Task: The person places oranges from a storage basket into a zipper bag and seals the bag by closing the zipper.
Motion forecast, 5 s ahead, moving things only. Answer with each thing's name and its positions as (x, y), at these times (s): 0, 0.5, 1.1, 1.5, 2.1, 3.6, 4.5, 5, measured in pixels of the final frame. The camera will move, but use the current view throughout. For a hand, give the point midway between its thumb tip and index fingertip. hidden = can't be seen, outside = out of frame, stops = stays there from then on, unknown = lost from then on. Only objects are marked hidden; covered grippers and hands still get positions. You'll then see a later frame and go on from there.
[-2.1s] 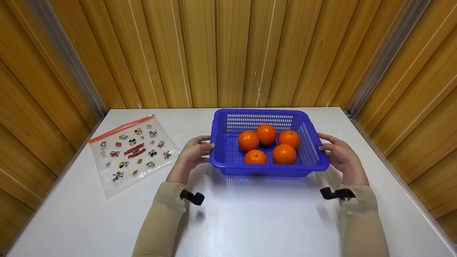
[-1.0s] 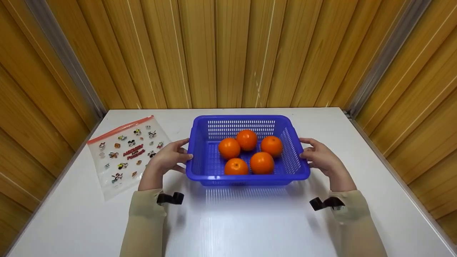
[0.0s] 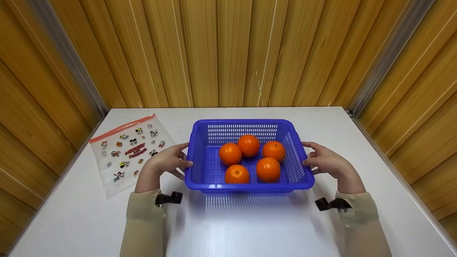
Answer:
clear zipper bag with cartoon print: (135, 152) (135, 152) (133, 153) (132, 158) (128, 165) (118, 175) stops
left hand: (195, 155) (173, 138) (149, 153) (139, 161) (130, 173) (149, 168) (167, 166) (160, 165)

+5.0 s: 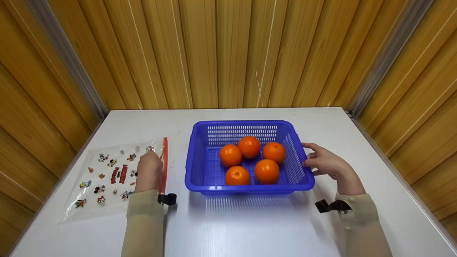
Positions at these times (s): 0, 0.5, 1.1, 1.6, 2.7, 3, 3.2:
clear zipper bag with cartoon print: (119, 176) (127, 173) (136, 167) (144, 163) (170, 165) (171, 155) (170, 155)
left hand: (160, 166) (157, 154) (162, 148) (167, 144) (183, 144) (173, 136) (168, 134)
right hand: (305, 156) (305, 156) (305, 156) (295, 142) (191, 141) (199, 135) (205, 134)

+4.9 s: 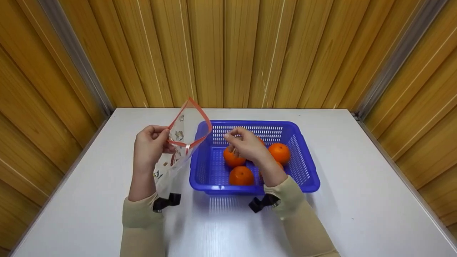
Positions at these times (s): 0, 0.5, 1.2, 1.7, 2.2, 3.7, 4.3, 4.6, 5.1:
orange: (241, 177) (241, 177) (241, 177) (241, 176) (241, 176) (239, 168) (237, 163) (236, 160) (233, 154)
right hand: (229, 140) (235, 161) (235, 176) (238, 177) (238, 177) (236, 166) (235, 161) (234, 158) (233, 152)

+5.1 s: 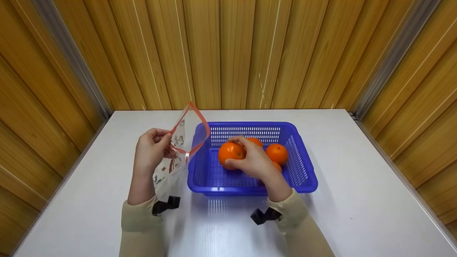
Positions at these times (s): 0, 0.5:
orange: (231, 156) (229, 143)
right hand: (231, 153) (230, 143)

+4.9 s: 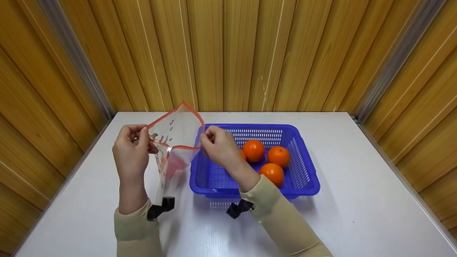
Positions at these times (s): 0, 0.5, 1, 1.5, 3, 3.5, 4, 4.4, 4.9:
clear zipper bag with cartoon print: (172, 153) (173, 154) (179, 156) stops
orange: (174, 166) (167, 177) stops
left hand: (150, 129) (154, 129) (164, 131) stops
right hand: (207, 141) (210, 145) (219, 146) (224, 146) (258, 166) (264, 170) (265, 174) (266, 176) (266, 178)

